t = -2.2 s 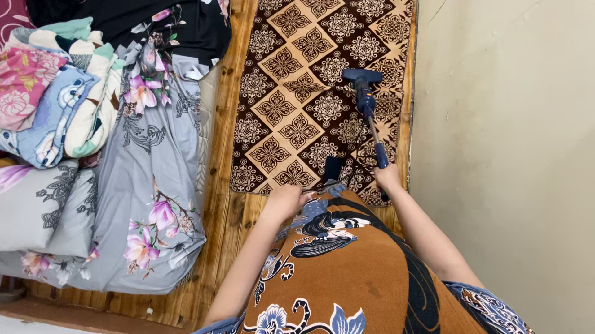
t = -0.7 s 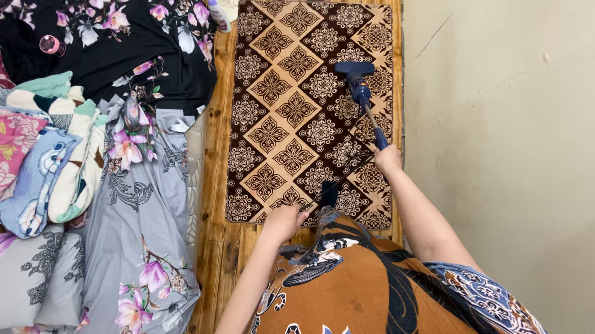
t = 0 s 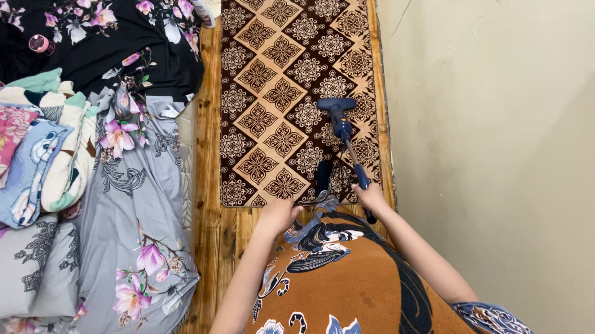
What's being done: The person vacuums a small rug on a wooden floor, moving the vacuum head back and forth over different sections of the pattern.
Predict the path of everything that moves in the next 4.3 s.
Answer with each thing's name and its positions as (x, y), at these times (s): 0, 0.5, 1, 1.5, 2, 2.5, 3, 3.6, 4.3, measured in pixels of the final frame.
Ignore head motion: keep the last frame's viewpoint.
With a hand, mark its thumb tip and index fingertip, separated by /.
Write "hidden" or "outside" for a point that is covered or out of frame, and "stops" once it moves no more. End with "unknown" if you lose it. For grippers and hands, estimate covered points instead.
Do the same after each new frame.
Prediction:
blue stick vacuum cleaner: (345, 136) (345, 120) (345, 65) (340, 48) (337, 91) (339, 158) (338, 158) (330, 112) (309, 39)
black power cord: (324, 199) (320, 200) (323, 146) (320, 134) (319, 178) (323, 210) (329, 208) (316, 188) (307, 138)
left hand: (302, 208)/(289, 209) (297, 216)/(286, 219) (297, 179)/(288, 183) (300, 169)/(291, 175) (296, 193)/(287, 198) (299, 214)/(288, 217) (304, 212)/(292, 215) (292, 208)/(281, 213) (289, 178)/(280, 186)
right hand: (352, 185)/(362, 198) (349, 175)/(358, 183) (352, 112)/(360, 118) (344, 93)/(349, 101) (338, 146)/(341, 151) (357, 221)/(361, 223) (360, 219)/(366, 221) (352, 166)/(355, 168) (326, 90)/(332, 95)

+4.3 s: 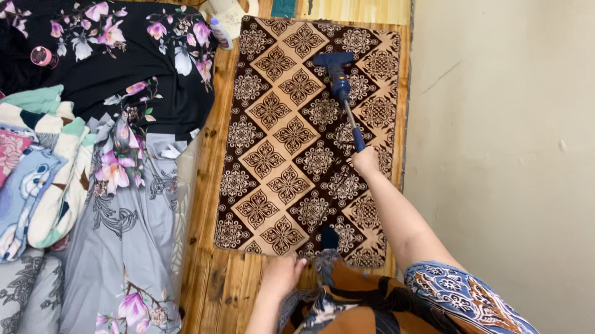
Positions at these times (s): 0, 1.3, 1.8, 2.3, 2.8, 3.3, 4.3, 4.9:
blue stick vacuum cleaner: (343, 96) (347, 183) (341, 231) (342, 207) (339, 158) (336, 117) (330, 98) (326, 75)
black power cord: (329, 213) (319, 266) (315, 290) (316, 271) (314, 237) (320, 199) (330, 166) (343, 141)
left hand: (305, 260)/(294, 265) (290, 285)/(283, 285) (284, 301)/(272, 305) (283, 285)/(275, 285) (282, 251)/(270, 257) (294, 224)/(284, 232) (315, 181)/(309, 175) (333, 162)/(336, 142)
right hand: (355, 154)/(361, 158) (350, 243)/(355, 249) (356, 286)/(364, 291) (359, 270)/(366, 264) (353, 225)/(360, 223) (352, 182)/(358, 181) (346, 154)/(350, 156) (342, 128)/(348, 130)

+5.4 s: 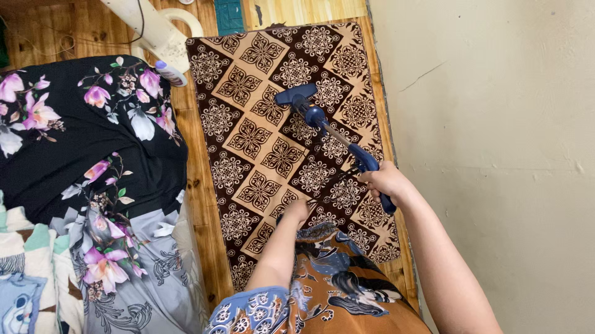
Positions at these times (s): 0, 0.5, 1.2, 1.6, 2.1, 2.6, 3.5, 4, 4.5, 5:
blue stick vacuum cleaner: (324, 126) (326, 135) (337, 147) (340, 158) (347, 205) (348, 227) (358, 220) (358, 229) (354, 230) (353, 224)
black power cord: (332, 184) (302, 196) (299, 198) (340, 242) (359, 269) (344, 280) (326, 302) (327, 303) (355, 272) (352, 272)
left hand: (307, 209)/(305, 205) (257, 232)/(254, 229) (254, 244)/(247, 243) (307, 261)/(303, 245) (359, 287)/(355, 274) (367, 306)/(358, 302) outside outside (353, 279)/(346, 269) (356, 287)/(350, 278)
right hand: (359, 179)/(367, 179) (356, 179)/(363, 180) (358, 188)/(364, 191) (361, 202)/(366, 204) (343, 237)/(357, 239) (340, 272)/(347, 268) (360, 236)/(360, 238) (361, 256)/(361, 255) (354, 265)/(355, 265) (352, 251)/(349, 252)

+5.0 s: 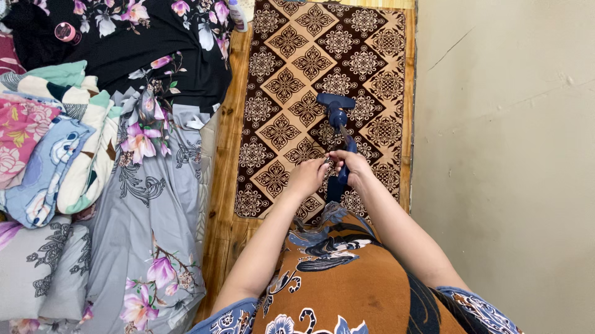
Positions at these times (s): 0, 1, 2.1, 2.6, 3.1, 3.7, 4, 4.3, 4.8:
black power cord: (329, 164) (304, 169) (330, 166) (309, 169) (320, 162) (356, 154) (361, 161) (365, 154) (367, 148)
left hand: (328, 165)/(326, 164) (256, 204)/(253, 207) (324, 170)/(322, 170) (271, 194)/(270, 195) (308, 175)/(301, 166) (346, 160)/(344, 159) (358, 164)/(357, 161) (366, 159)/(367, 157) (361, 144)/(358, 143)
right hand: (335, 153)/(332, 154) (349, 135)/(348, 135) (341, 153)/(346, 152) (352, 140)/(351, 137) (347, 145)/(346, 145) (375, 134)/(372, 150) (376, 132)/(371, 149) (377, 128)/(370, 148) (389, 127)/(386, 147)

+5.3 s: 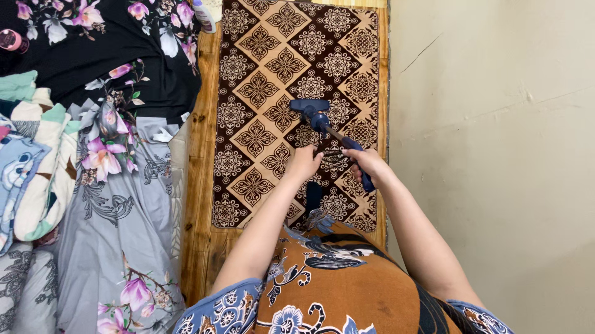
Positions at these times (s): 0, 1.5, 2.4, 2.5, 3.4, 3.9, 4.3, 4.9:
blue stick vacuum cleaner: (328, 130) (323, 76) (312, 33) (311, 38) (297, 121) (303, 110) (323, 83) (327, 38)
black power cord: (332, 156) (300, 142) (283, 119) (283, 121) (267, 156) (262, 158) (277, 143) (289, 110)
left hand: (321, 155)/(315, 151) (258, 176)/(247, 187) (251, 134)/(242, 148) (252, 133)/(243, 146) (242, 164)/(230, 170) (239, 169)/(225, 175) (236, 163)/(223, 171) (252, 131)/(240, 141)
right hand: (345, 153)/(354, 159) (326, 130)/(332, 138) (322, 89)/(323, 94) (320, 98)/(321, 102) (282, 155)/(287, 156) (280, 145)/(286, 151) (317, 130)/(322, 136) (333, 82)/(339, 90)

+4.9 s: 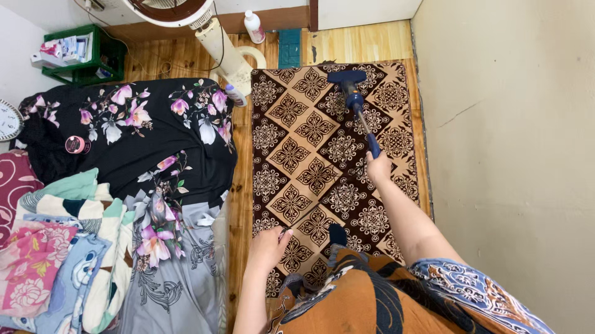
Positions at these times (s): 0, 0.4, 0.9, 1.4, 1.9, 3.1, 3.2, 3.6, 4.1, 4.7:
blue stick vacuum cleaner: (357, 109) (355, 103) (356, 134) (363, 198) (364, 212) (354, 197) (352, 194) (350, 190) (360, 195) (367, 200)
black power cord: (325, 193) (328, 188) (334, 214) (350, 247) (355, 234) (359, 210) (359, 207) (357, 208) (343, 222) (330, 233)
left hand: (292, 231)/(280, 240) (294, 228)/(283, 238) (304, 245)/(292, 253) (314, 277)/(302, 281) (343, 254)/(333, 228) (377, 222)/(368, 199) (378, 219)/(370, 199) (375, 217)/(372, 206) (323, 248)/(317, 238) (291, 264)/(287, 257)
right hand: (368, 151)/(375, 157) (366, 150)/(373, 154) (367, 176)/(371, 180) (374, 208)/(379, 210) (372, 228)/(376, 228) (366, 211)/(365, 213) (365, 209)/(363, 211) (363, 200)/(365, 200) (371, 195)/(372, 196) (382, 191)/(382, 191)

